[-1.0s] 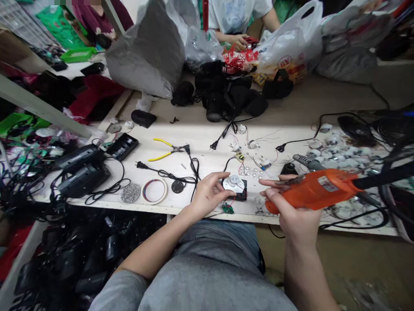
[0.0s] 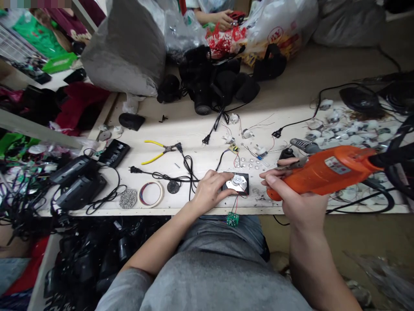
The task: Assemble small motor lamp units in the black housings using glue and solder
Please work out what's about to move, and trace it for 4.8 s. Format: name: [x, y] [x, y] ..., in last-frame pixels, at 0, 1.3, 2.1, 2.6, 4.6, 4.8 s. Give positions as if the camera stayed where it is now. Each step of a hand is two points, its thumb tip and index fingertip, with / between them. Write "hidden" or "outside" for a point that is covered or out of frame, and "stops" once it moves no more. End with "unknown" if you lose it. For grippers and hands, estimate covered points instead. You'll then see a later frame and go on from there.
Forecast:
orange electric screwdriver: [325, 172] [389, 200] [336, 169] [307, 181] hidden [270, 173]
black lamp housing with white LED plate and wired circuit board: [237, 184] [228, 183] [232, 188] [232, 188] [229, 187] [228, 187]
left hand: [237, 191]/[235, 179] [260, 193]/[258, 190] [237, 196]/[238, 181] [236, 193]/[240, 182] [237, 188]/[239, 176] [236, 188]/[238, 178]
right hand: [266, 173]/[279, 164] [326, 187]/[331, 167] [368, 193]/[285, 157] [337, 199]/[254, 166] unknown

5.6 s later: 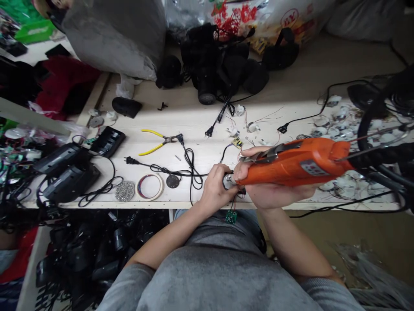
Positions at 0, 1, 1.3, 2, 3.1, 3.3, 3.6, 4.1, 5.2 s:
orange electric screwdriver: [294, 164] [293, 159] [349, 187] [336, 174] [323, 171] [318, 170] [354, 195] [320, 185] [307, 180]
left hand: [235, 183]/[233, 173] [238, 183]/[235, 175] [241, 185]/[236, 175] [242, 186]/[236, 175] [242, 188]/[235, 175] [242, 188]/[234, 175] [239, 185]/[237, 172] [239, 181]/[240, 173] [216, 184]/[215, 171]
right hand: [337, 183]/[251, 154] [323, 171]/[243, 155] [349, 184]/[287, 159] [352, 187]/[275, 162] [380, 193]/[269, 164] [388, 189]/[269, 162] [401, 217]/[285, 171] [377, 210]/[271, 170] [384, 208]/[273, 169]

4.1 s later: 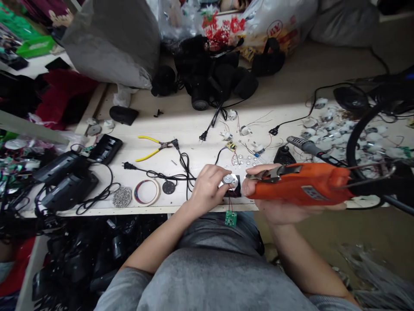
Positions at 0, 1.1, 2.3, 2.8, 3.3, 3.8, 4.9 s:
orange electric screwdriver: [299, 185] [289, 180] [298, 182] [301, 183] [307, 179] [305, 176] [263, 162]
black lamp housing with white LED plate and wired circuit board: [231, 184] [222, 186] [233, 186] [233, 186] [232, 185] [232, 185] [228, 184]
left hand: [232, 183]/[233, 175] [210, 187]/[210, 175] [229, 183]/[237, 179] [231, 185]/[235, 178] [230, 186]/[237, 176] [231, 186]/[236, 176] [233, 185]/[233, 176]
right hand: [347, 206]/[257, 172] [353, 204]/[260, 171] [357, 199]/[263, 168] [344, 204]/[261, 169] [338, 198]/[262, 163] [336, 202]/[255, 162] [300, 178]/[233, 154]

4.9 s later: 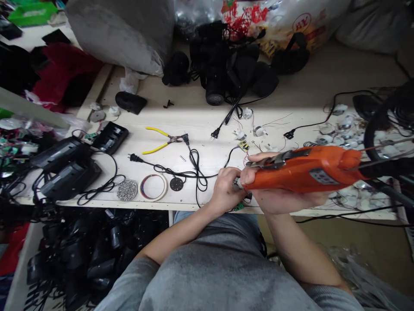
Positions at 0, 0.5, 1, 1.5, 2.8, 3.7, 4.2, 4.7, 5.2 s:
orange electric screwdriver: [303, 171] [297, 166] [279, 151] [336, 159] hidden [333, 184] [336, 191] [340, 199] [343, 208]
black lamp housing with white LED plate and wired circuit board: [239, 185] [238, 186] [238, 187] [239, 185] [248, 188] [241, 187] [246, 187] [245, 187] [243, 183]
left hand: [245, 187]/[245, 178] [246, 187]/[244, 178] [248, 188]/[241, 180] [246, 188]/[243, 180] [248, 189]/[250, 186] [242, 188]/[245, 178] [245, 188]/[246, 179] [244, 188]/[243, 181] [243, 177]/[240, 169]
right hand: [349, 194]/[264, 157] [331, 182]/[253, 159] [341, 158]/[247, 161] outside/[267, 159] unknown

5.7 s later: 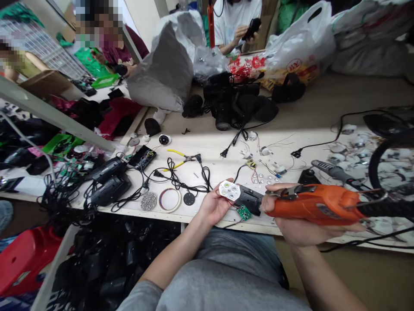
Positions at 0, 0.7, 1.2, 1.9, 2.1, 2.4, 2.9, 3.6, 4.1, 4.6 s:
orange electric screwdriver: [314, 205] [305, 194] [311, 179] [318, 162] [318, 162] [318, 162] [318, 162] [370, 156] [343, 196] [384, 245]
black lamp housing with white LED plate and wired circuit board: [241, 196] [245, 200] [247, 199] [242, 200] [249, 200] stops
black perforated round disc: [189, 199] [189, 199] [189, 199] [189, 199] [189, 199] [189, 199] [189, 199] [209, 200] [229, 201] hidden
left hand: [228, 192]/[232, 178] [237, 198]/[237, 187] [237, 198]/[238, 188] [240, 196]/[240, 191] [242, 209]/[245, 206] [224, 215]/[228, 206] [195, 204]/[191, 194] [202, 201]/[200, 188] [229, 204]/[235, 193] [263, 261]/[264, 210]
right hand: [373, 222]/[274, 189] [267, 191]/[279, 178] unknown

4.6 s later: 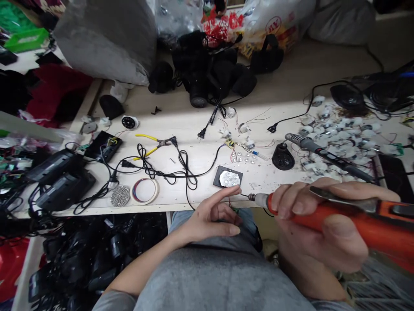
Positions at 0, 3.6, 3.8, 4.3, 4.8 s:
orange electric screwdriver: [356, 218] [311, 179] [307, 178] [299, 176] [305, 173]
left hand: [239, 238]/[240, 189] [235, 188]/[235, 171] [234, 188]/[235, 171] [233, 190]/[232, 168] [236, 191]/[230, 173]
right hand: [334, 216]/[345, 196] [333, 190]/[265, 154] [380, 201]/[266, 153] [334, 181]/[249, 157] [343, 188]/[252, 158]

